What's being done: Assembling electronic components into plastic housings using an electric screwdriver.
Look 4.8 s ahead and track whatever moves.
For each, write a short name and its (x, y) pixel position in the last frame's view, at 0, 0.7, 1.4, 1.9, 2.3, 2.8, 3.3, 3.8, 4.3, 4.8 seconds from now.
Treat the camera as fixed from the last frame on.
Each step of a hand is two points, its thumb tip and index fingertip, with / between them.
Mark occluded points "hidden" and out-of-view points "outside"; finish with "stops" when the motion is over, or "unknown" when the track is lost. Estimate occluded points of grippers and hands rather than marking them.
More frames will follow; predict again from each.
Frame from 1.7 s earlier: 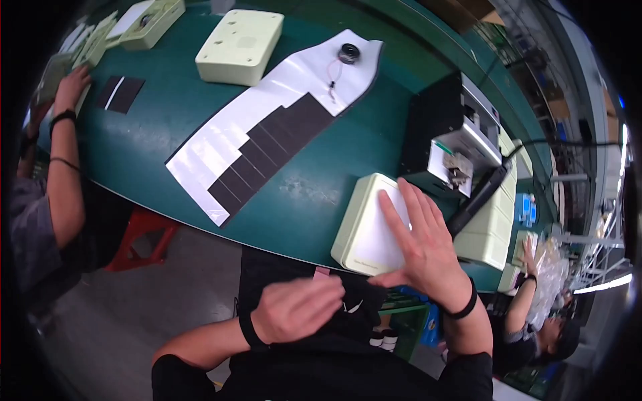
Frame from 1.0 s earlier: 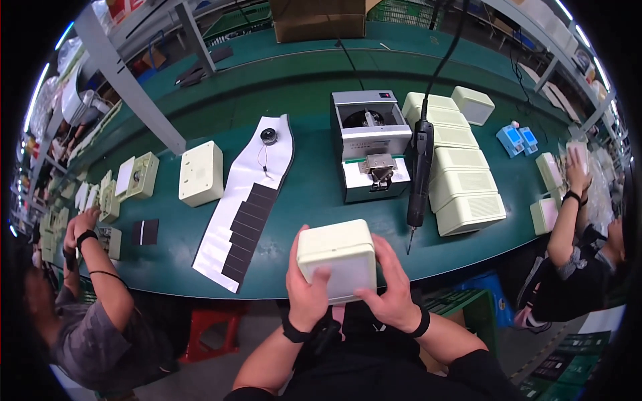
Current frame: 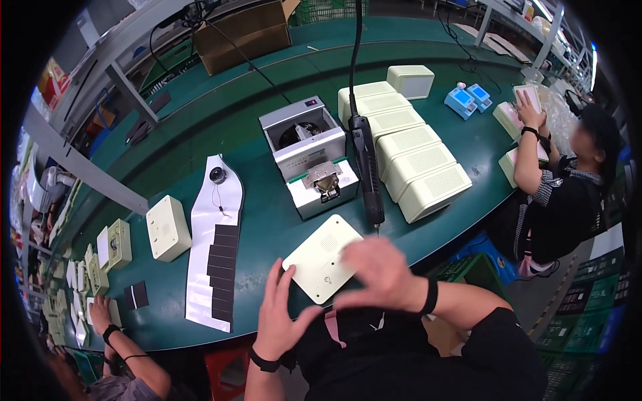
cream plastic housing: (322, 258) (316, 259) (325, 246) (332, 246) (330, 245) (332, 248) (332, 247) (346, 240) (341, 243) (336, 249)
black electric screwdriver: (367, 170) (425, 154) (334, 111) (406, 156) (400, 149) (368, 158) (373, 139) (357, 140) (314, 175) (298, 181)
left hand: (317, 308)/(291, 268) (326, 304)/(290, 255) (350, 290)/(339, 262) (331, 279)/(313, 221) (332, 281)/(285, 226) (331, 283)/(286, 231) (331, 280)/(287, 228) (345, 273)/(307, 223) (346, 273)/(309, 224) (346, 271)/(313, 228)
right hand: (338, 293)/(344, 257) (401, 160)/(400, 134) (300, 93)/(308, 104) (394, 132)/(385, 124) (379, 132)/(375, 121) (342, 158)/(346, 147) (345, 128)/(349, 124) (342, 126)/(338, 120) (290, 181)/(292, 161) (267, 198)/(275, 180)

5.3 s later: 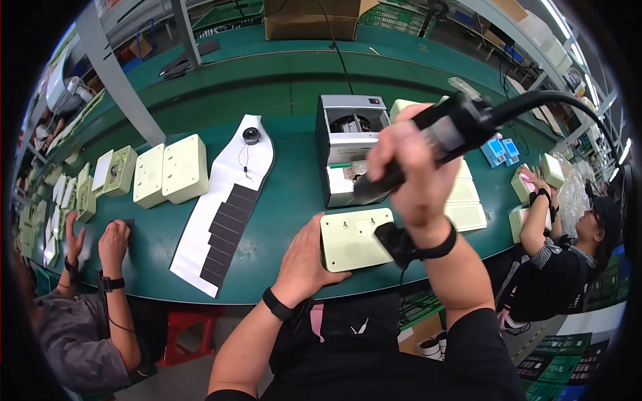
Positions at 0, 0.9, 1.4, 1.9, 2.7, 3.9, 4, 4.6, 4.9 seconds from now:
cream plastic housing: (358, 240) (357, 240) (354, 240) (358, 239) (333, 235) (356, 236) stops
black electric screwdriver: (426, 146) (426, 177) (408, 187) (424, 128) (372, 240) (481, 213) (481, 218) (455, 232) (456, 230)
right hand: (396, 126)/(391, 124) (395, 169)/(397, 156) (374, 188)/(381, 173) (405, 104)/(403, 100) (317, 261)/(333, 228) (473, 187)/(461, 175) (478, 201)/(466, 185) (438, 228)/(441, 212) (437, 226)/(438, 209)

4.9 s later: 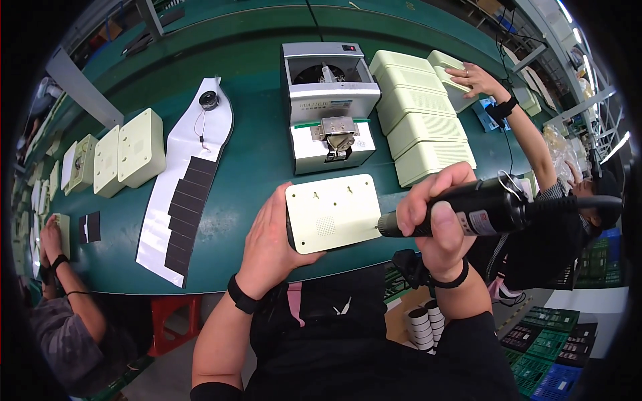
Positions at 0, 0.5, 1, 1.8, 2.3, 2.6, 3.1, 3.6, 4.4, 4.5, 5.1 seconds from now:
cream plastic housing: (333, 213) (331, 226) (418, 223) (457, 192) stops
cream plastic housing: (140, 147) (140, 147) (140, 147) (140, 147) (145, 144) (142, 141) (278, 216) (314, 228) (319, 229) stops
black electric screwdriver: (455, 212) (528, 214) (480, 270) (476, 282) (456, 272) (460, 274) (481, 259) (421, 139) (382, 167) (381, 169) (377, 170)
left hand: (320, 251)/(290, 184) (295, 226)/(276, 189) (366, 239)/(374, 195) (396, 204)/(391, 156) (171, 160)/(131, 157) (160, 157)/(127, 155) (256, 256)/(246, 210) (287, 268)/(287, 217) (310, 239)/(288, 169) stops
right hand: (431, 206)/(432, 182) (558, 200)/(533, 177) (475, 267)/(471, 250) (483, 280)/(477, 262) (457, 267)/(448, 250) (461, 270)/(454, 254) (477, 250)/(472, 232) (402, 106)/(398, 113) (357, 152)/(364, 150) (355, 154)/(363, 153) (351, 159)/(361, 158)

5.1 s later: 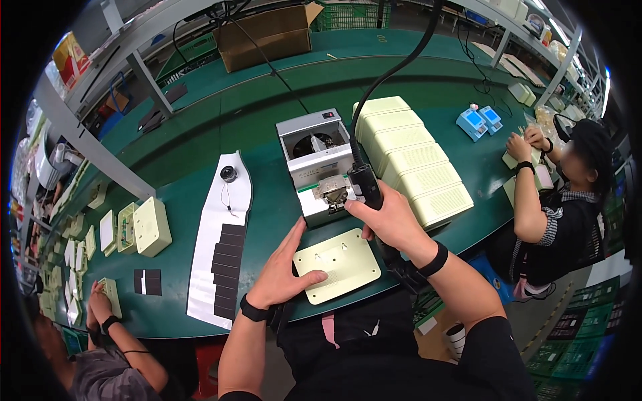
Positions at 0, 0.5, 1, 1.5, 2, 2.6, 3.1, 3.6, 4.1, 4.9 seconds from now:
black electric screwdriver: (372, 209) (431, 170) (358, 140) (382, 183) (379, 188) (357, 154) (321, 193) (338, 177) (372, 161) (375, 209)
left hand: (327, 276)/(300, 221) (330, 303)/(294, 242) (333, 295)/(298, 242) (334, 296)/(299, 242) (333, 294)/(300, 243) (346, 284)/(316, 234) stops
right hand: (348, 205)/(359, 201) (394, 156)/(393, 152) (331, 123)/(335, 126) (362, 175)/(364, 166) (354, 183)/(358, 176) (330, 140)/(331, 134) (291, 204)/(297, 190) (315, 169)/(311, 162) (351, 141)/(347, 140) (347, 212)/(352, 198)

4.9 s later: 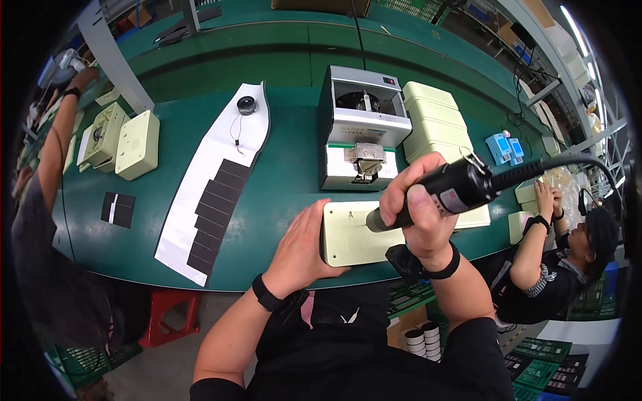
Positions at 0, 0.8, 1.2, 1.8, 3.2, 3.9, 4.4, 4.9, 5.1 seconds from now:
cream plastic housing: (359, 234) (358, 220) (354, 222) (355, 223) hidden (360, 226) (351, 239) (341, 253) (345, 240)
black electric screwdriver: (433, 195) (454, 214) (411, 241) (429, 210) (474, 224) (471, 220) (472, 217) (526, 250) (497, 266)
right hand: (406, 188)/(407, 175) (455, 209)/(431, 175) (369, 259)/(378, 212) (420, 225)/(403, 188) (470, 219)/(462, 202) (468, 219)/(456, 198) (472, 217)/(457, 194) (552, 253)/(529, 228) (512, 261)/(492, 247)

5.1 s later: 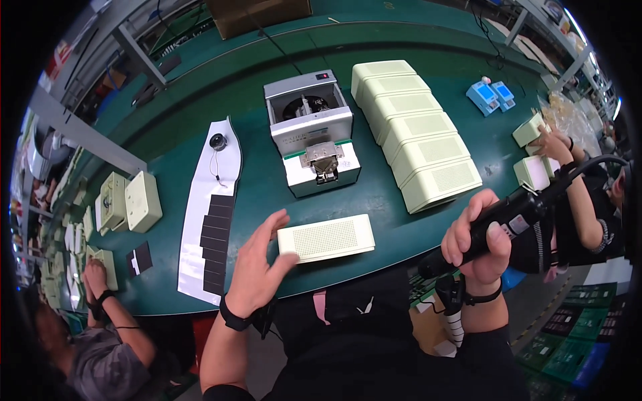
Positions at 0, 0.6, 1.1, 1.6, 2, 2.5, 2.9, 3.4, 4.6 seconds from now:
cream plastic housing: (442, 186) (442, 186) (442, 186) (442, 186) (442, 186) (422, 180) (463, 167) (484, 159) (484, 159)
cream plastic housing: (326, 239) (396, 242) (443, 206) (451, 203) (451, 204) (435, 207) (485, 186) (500, 183) (498, 185)
black electric screwdriver: (483, 233) (472, 252) (467, 244) (460, 235) (435, 241) (426, 242) (474, 211) (482, 212) (479, 238)
row of cream plastic housings: (406, 117) (406, 117) (406, 117) (406, 117) (406, 117) (403, 115) (444, 103) (464, 105) (449, 101)
left hand: (304, 262)/(280, 211) (367, 262)/(360, 224) (423, 230)/(407, 194) (424, 223)/(403, 183) (409, 90)/(378, 57) (381, 77)/(352, 65) (421, 74)/(396, 63) (456, 107)/(422, 70) (165, 199)/(129, 207)
right hand: (498, 225)/(476, 212) (459, 242)/(464, 236) (448, 237)/(463, 227) (441, 229)/(468, 215) (418, 237)/(463, 212) (414, 239)/(451, 207) (463, 211)/(489, 189) (470, 211)/(496, 190) (461, 235)/(471, 225)

